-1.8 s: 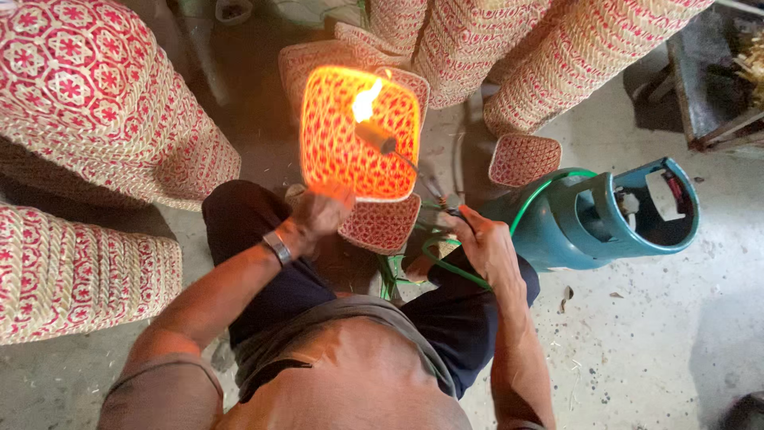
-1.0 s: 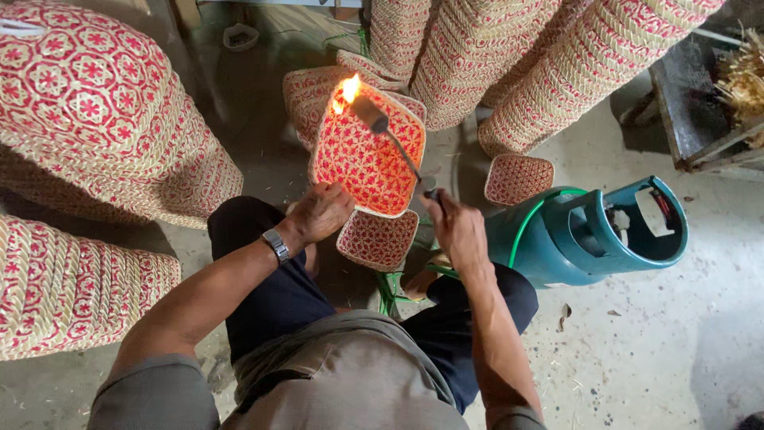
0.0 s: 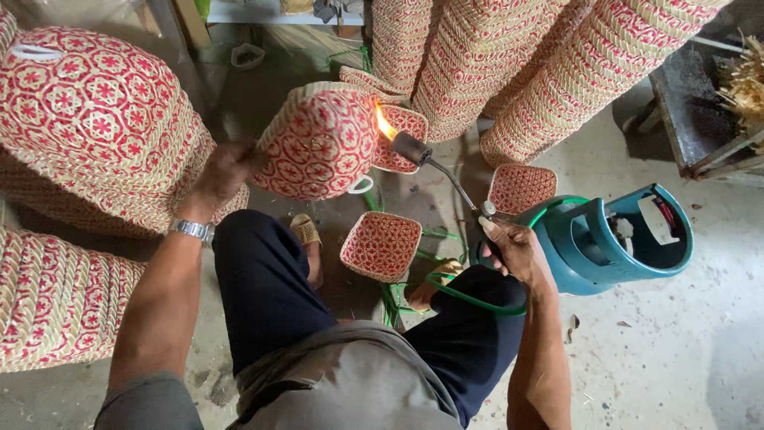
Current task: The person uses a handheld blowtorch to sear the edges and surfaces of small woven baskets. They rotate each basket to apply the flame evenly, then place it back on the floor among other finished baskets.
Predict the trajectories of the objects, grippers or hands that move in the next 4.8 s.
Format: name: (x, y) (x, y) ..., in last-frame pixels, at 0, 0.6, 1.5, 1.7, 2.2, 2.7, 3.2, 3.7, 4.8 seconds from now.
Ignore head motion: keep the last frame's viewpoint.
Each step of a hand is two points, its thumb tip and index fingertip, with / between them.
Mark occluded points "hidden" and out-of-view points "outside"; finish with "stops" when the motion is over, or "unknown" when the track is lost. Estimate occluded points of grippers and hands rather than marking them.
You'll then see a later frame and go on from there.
handheld gas blowtorch: (455, 182) (445, 187) (417, 199) (412, 184) (468, 186) (450, 197) (441, 204) (438, 204) (426, 211)
red and cream woven basket: (316, 141) (309, 123) (311, 114) (327, 125) (281, 93) (77, 74) (92, 87) (83, 98) hidden
left hand: (268, 160)/(272, 156) (255, 141)/(274, 130) (273, 139)/(290, 129) (289, 144)/(301, 155) (230, 145)/(231, 126) (39, 131)/(49, 109) (65, 149)/(66, 136) (89, 110)/outside unknown
right hand: (485, 224)/(487, 251) (479, 228)/(477, 252) (454, 236)/(455, 256) (448, 223)/(453, 243) (484, 237)/(481, 266) (470, 247)/(465, 270) (460, 251)/(453, 265) (459, 255)/(452, 259) (447, 257)/(441, 273)

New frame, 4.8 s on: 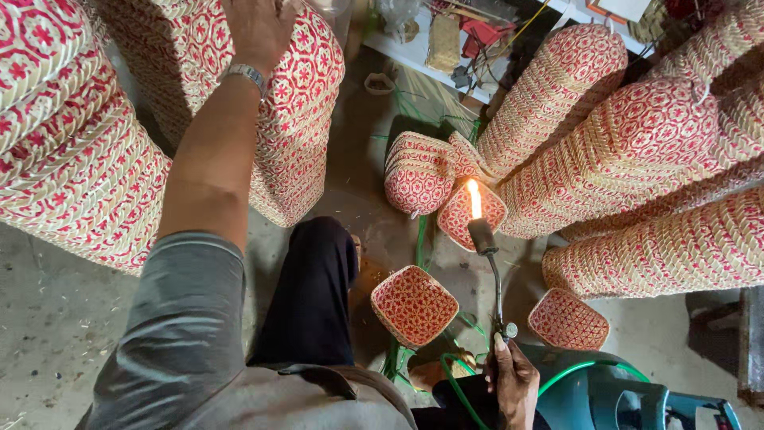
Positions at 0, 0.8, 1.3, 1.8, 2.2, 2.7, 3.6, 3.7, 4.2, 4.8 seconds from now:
handheld gas blowtorch: (498, 287) (510, 277) (550, 258) (547, 258) (542, 263) (554, 266) (533, 267) (530, 267) (538, 264) (516, 284)
red and cream woven basket: (414, 306) (414, 306) (414, 306) (414, 306) (412, 290) (399, 263) (430, 181) (432, 180) (439, 162) (469, 126)
right hand: (500, 341)/(485, 352) (507, 335)/(494, 349) (532, 305)/(526, 316) (525, 297)/(520, 294) (524, 303)/(519, 299) (532, 306)/(525, 300) (519, 317)/(514, 314) (517, 320)/(507, 316) (521, 321)/(511, 322) (509, 343)/(522, 334)

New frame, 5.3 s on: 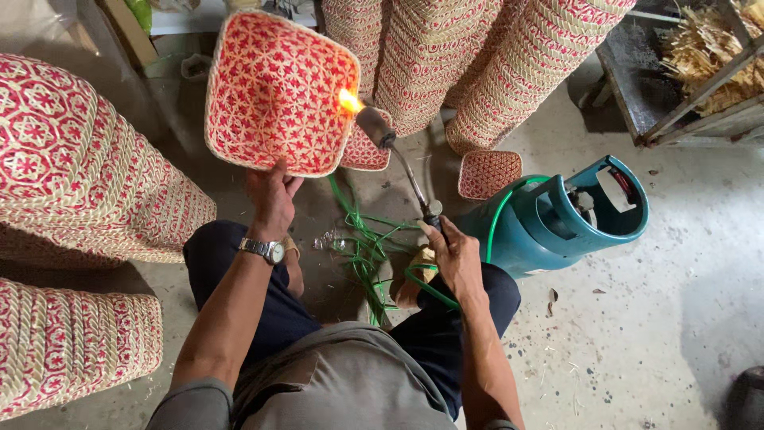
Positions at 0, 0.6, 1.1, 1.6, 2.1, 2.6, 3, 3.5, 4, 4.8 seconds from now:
handheld gas blowtorch: (409, 177) (422, 168) (418, 161) (407, 156) (395, 182) (437, 154) (431, 153) (430, 158) (449, 150) (353, 202)
red and cream woven basket: (282, 96) (296, 115) (308, 131) (327, 147) (318, 132) (336, 150) (353, 162) (371, 212) (361, 211) (315, 142)
left hand: (284, 158)/(270, 146) (285, 169)/(271, 157) (281, 171)/(270, 160) (298, 180)/(290, 169) (297, 177)/(287, 168) (324, 204)/(321, 191) (356, 223)/(353, 207) (316, 208)/(301, 172) (310, 196)/(307, 203) (295, 191)/(293, 187)
right hand: (425, 227)/(435, 214) (436, 211)/(442, 218) (436, 208)/(440, 222) (419, 199)/(422, 203) (409, 219)/(417, 219) (408, 205)/(418, 219) (406, 204)/(418, 215) (430, 212)/(447, 218) (449, 199)/(464, 190) (381, 238)/(390, 227)

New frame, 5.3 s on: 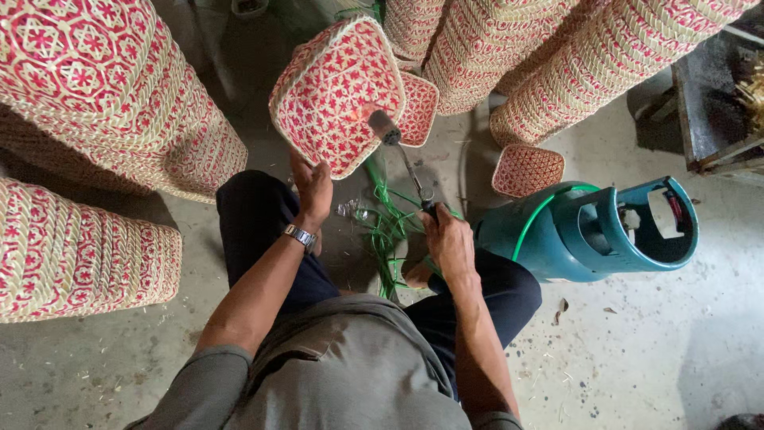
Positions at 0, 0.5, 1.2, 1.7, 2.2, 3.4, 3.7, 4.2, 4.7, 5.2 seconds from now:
handheld gas blowtorch: (411, 171) (397, 203) (384, 176) (432, 178) (406, 170) (417, 156) (448, 170) (475, 156) stops
red and cream woven basket: (338, 98) (308, 84) (329, 101) (321, 102) (354, 125) (378, 134) (349, 126) (381, 161) (402, 182) (375, 189)
left hand: (322, 164)/(303, 137) (308, 153)/(279, 142) (323, 172)/(297, 151) (307, 167)/(289, 147) (326, 170)/(323, 158) (329, 137)/(318, 148) (311, 139)/(307, 134) (371, 212)/(360, 186) (385, 240)/(354, 203) (349, 238)/(356, 216)
right hand: (422, 214)/(433, 214) (419, 243)/(422, 233) (411, 220)/(418, 213) (444, 226)/(454, 215) (420, 214)/(431, 206) (433, 212)/(441, 204) (448, 211)/(455, 216) (437, 202)/(452, 215) (452, 198)/(455, 209) (467, 203)/(469, 210)

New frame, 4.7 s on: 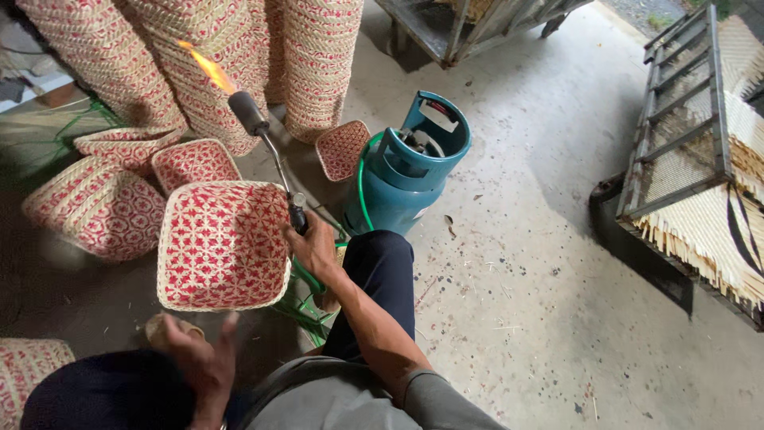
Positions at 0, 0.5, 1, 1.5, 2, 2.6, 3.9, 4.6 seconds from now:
handheld gas blowtorch: (278, 167) (276, 174) (305, 171) (288, 176) (276, 168) (259, 198) (269, 194) (263, 217)
red and cream woven basket: (226, 245) (224, 260) (224, 266) (210, 263) (137, 222) (115, 185) (49, 215) (37, 191)
left hand: (243, 310)/(192, 299) (234, 320)/(224, 297) (210, 287)/(200, 278) (199, 292)/(167, 283) (91, 257)/(97, 238) (45, 220)/(40, 201) outside outside
right hand: (282, 225)/(295, 230) (295, 221)/(307, 222) (324, 218)/(323, 215) (316, 221)/(320, 219) (312, 214)/(316, 208) (318, 232)/(326, 236) (325, 227)/(343, 245) (314, 246)/(328, 258)

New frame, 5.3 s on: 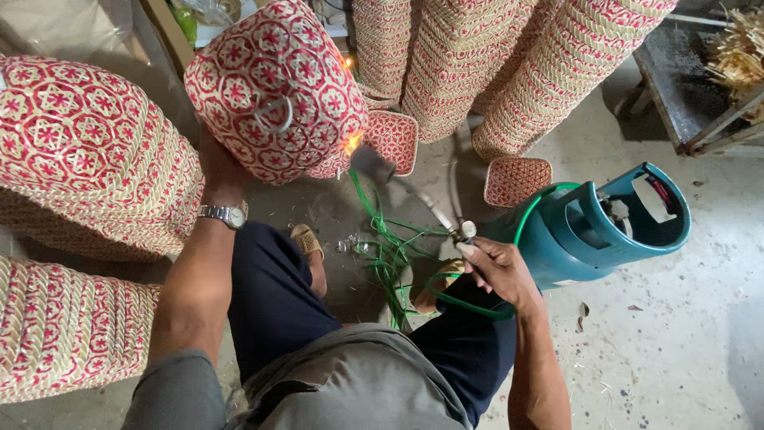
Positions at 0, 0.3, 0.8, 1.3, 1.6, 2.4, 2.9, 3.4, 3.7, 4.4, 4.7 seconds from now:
handheld gas blowtorch: (424, 199) (438, 194) (445, 183) (431, 176) (436, 181) (419, 176) (400, 187) (392, 201) (399, 196) (436, 196) (453, 178)
red and cream woven basket: (277, 93) (273, 100) (280, 125) (294, 143) (299, 136) (318, 146) (316, 136) (289, 125) (287, 125) (291, 118) (301, 126)
left hand: (204, 112)/(234, 103) (196, 107)/(224, 105) (190, 105)/(216, 115) (239, 109)/(243, 133) (229, 112)/(239, 118) (288, 152)/(300, 156) (291, 146)/(299, 148) (262, 144)/(269, 131) (249, 148)/(258, 133) (236, 136)/(246, 120) (222, 118)/(242, 114)
right hand: (464, 245)/(466, 266) (474, 236)/(474, 260) (479, 229)/(477, 254) (471, 217)/(476, 242) (470, 221)/(477, 247) (452, 213)/(460, 228) (437, 223)/(439, 214) (429, 233)/(435, 235) (437, 231)/(445, 250) (475, 232)/(472, 251) (493, 221)/(493, 244)

